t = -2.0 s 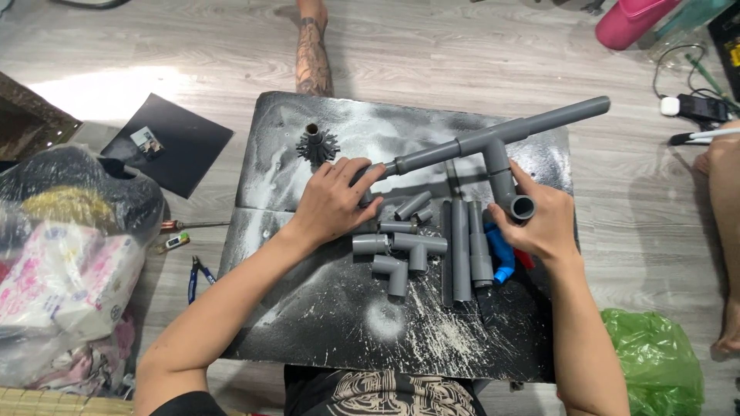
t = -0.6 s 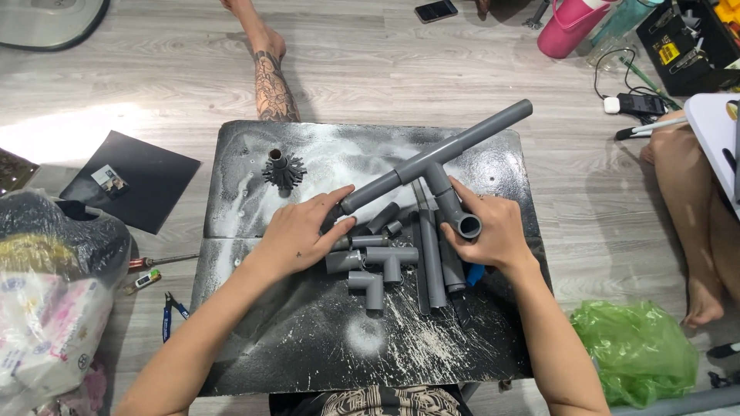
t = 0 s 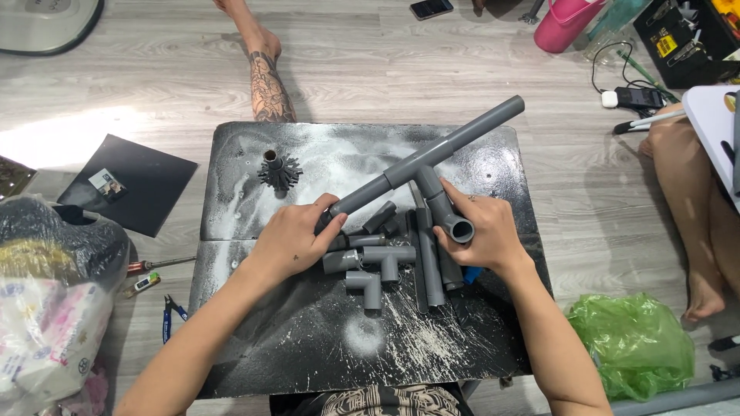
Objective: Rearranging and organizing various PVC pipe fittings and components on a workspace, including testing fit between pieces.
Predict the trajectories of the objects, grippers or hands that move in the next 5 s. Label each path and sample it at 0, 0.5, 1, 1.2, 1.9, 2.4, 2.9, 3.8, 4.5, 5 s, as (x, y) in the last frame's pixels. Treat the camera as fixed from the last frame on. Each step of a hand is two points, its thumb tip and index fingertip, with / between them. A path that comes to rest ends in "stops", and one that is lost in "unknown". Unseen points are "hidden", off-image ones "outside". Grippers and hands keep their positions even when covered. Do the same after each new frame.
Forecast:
long gray PVC pipe assembly with tee branches: (410, 168) (409, 169) (407, 168) (406, 170) (403, 169) (410, 164) (406, 166) (402, 170) (405, 169) (448, 139)
left hand: (340, 217)/(336, 210) (340, 217)/(334, 212) (343, 216)/(339, 201) (344, 216)/(338, 211) (337, 216)/(328, 217) (330, 218)/(344, 201) (343, 219)/(341, 214) (346, 220)/(340, 218) (341, 218)/(331, 193) (343, 217)/(340, 182)
right hand: (440, 228)/(440, 182) (439, 228)/(439, 181) (438, 227)/(439, 182) (437, 229)/(437, 182) (436, 227)/(436, 179) (443, 222)/(444, 174) (439, 224)/(439, 178) (438, 226)/(435, 181) (436, 225)/(438, 180) (464, 193)/(482, 164)

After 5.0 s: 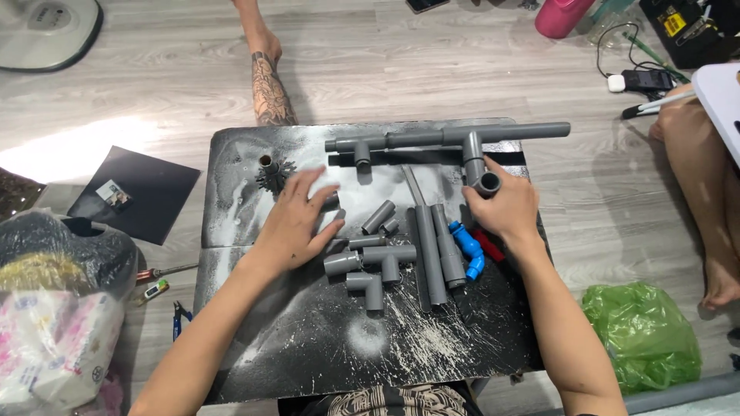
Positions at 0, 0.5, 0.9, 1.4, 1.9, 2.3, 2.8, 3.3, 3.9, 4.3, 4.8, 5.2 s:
long gray PVC pipe assembly with tee branches: (445, 136) (430, 153) (430, 154) (431, 150) (428, 155) stops
pipe piece with spiky flared end: (273, 173) (273, 173) (273, 173) (273, 173) (273, 173) (273, 173) (273, 173) (273, 173) (306, 205) (309, 210) (322, 213) (322, 213)
short gray pipe with slanted cut end: (330, 205) (326, 224) (310, 251) stops
left hand: (342, 219)/(338, 185) (336, 228)/(336, 208) (361, 183)/(363, 157) (403, 165)/(395, 140) (376, 179)/(379, 150) (373, 177)/(379, 150) (365, 185)/(365, 167) (274, 188)/(248, 148) (305, 194)/(293, 165) (314, 199)/(311, 180) (326, 208)/(313, 176) (366, 302)/(394, 271)
right hand: (464, 190)/(481, 160) (451, 201)/(469, 177) (451, 203)/(475, 178) (449, 198)/(473, 176) (449, 200)/(470, 172) (448, 200)/(468, 171) (449, 200)/(468, 174) (449, 205)/(471, 178) (451, 202)/(472, 175) (451, 204)/(472, 176) (450, 200)/(468, 174) (453, 206)/(471, 171)

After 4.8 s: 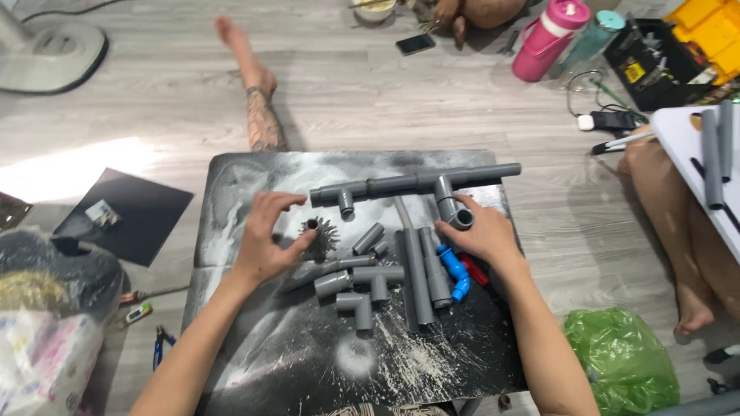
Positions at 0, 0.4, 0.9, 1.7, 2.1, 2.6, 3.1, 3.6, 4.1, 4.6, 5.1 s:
long gray PVC pipe assembly with tee branches: (416, 183) (415, 183) (413, 180) (418, 180) (414, 181) (414, 183) (414, 173) (424, 161) (416, 167) stops
gray PVC elbow fitting: (358, 306) (358, 306) (359, 305) (361, 302) (362, 303) (333, 296) (255, 192) (294, 177) (301, 185) stops
left hand: (320, 229)/(308, 199) (357, 320)/(384, 289) (378, 340)/(398, 291) (354, 313)/(381, 276) (352, 310)/(370, 303) (342, 305)/(341, 280) (270, 195)/(263, 165) (314, 184)/(311, 163) (319, 186)/(322, 171) (315, 189)/(318, 172) (322, 188)/(317, 176)
right hand: (436, 223)/(453, 199) (439, 228)/(455, 196) (436, 224)/(454, 198) (440, 225)/(457, 198) (436, 222)/(454, 197) (434, 223)/(453, 198) (437, 216)/(453, 191) (444, 210)/(458, 184) (438, 211)/(451, 185) stops

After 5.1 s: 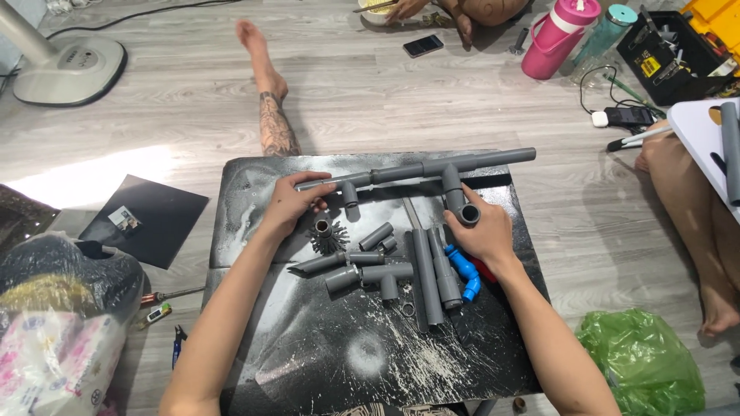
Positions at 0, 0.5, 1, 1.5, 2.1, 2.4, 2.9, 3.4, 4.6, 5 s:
left hand: (332, 189)/(327, 176) (331, 188)/(327, 180) (332, 184)/(328, 179) (336, 182)/(329, 177) (331, 180)/(327, 178) (331, 179)/(327, 177) (337, 187)/(327, 178) (315, 173)/(337, 178) (336, 193)/(340, 179) (337, 190)/(337, 179)

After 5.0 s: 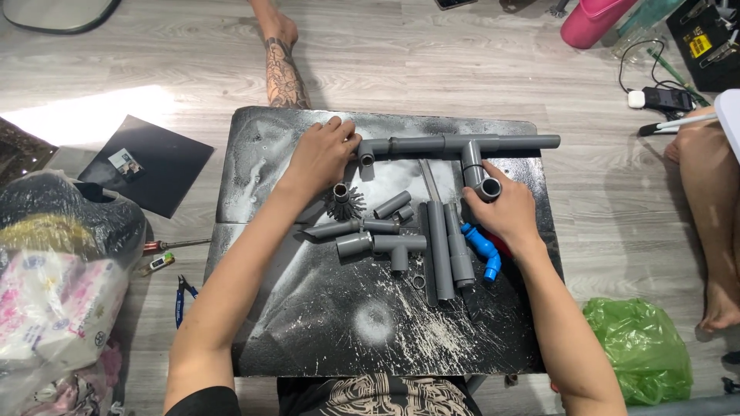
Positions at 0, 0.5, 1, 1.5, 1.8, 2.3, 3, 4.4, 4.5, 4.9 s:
pipe piece with spiky flared end: (343, 199) (343, 199) (343, 199) (343, 199) (341, 201) (331, 180) (334, 199) (320, 170) (305, 154) (307, 125)
left hand: (352, 152)/(354, 140) (352, 150)/(352, 144) (349, 151)/(350, 142) (315, 187)/(332, 174) (348, 200)/(345, 188) (331, 186)/(321, 168) (328, 211)/(325, 199) (327, 181)/(327, 173) (315, 167)/(313, 158) (318, 138)/(313, 128)

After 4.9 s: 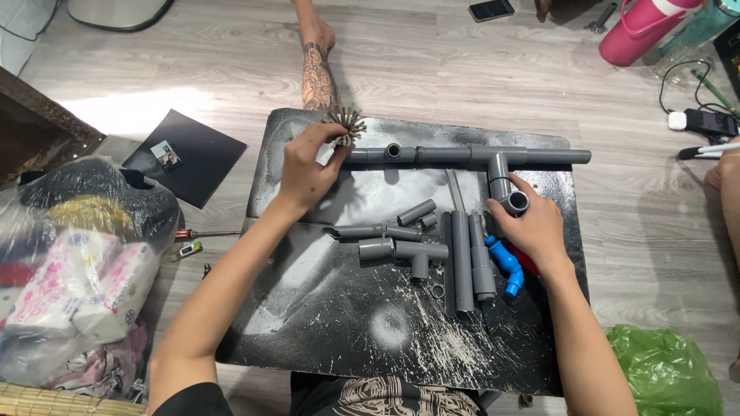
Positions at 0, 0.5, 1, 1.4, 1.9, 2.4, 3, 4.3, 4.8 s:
left hand: (353, 141)/(350, 132) (340, 153)/(346, 142) (340, 153)/(343, 142) (340, 154)/(345, 142) (355, 154)/(343, 144) (348, 152)/(347, 145) (347, 155)/(340, 146) (341, 155)/(340, 142) (352, 149)/(339, 145)

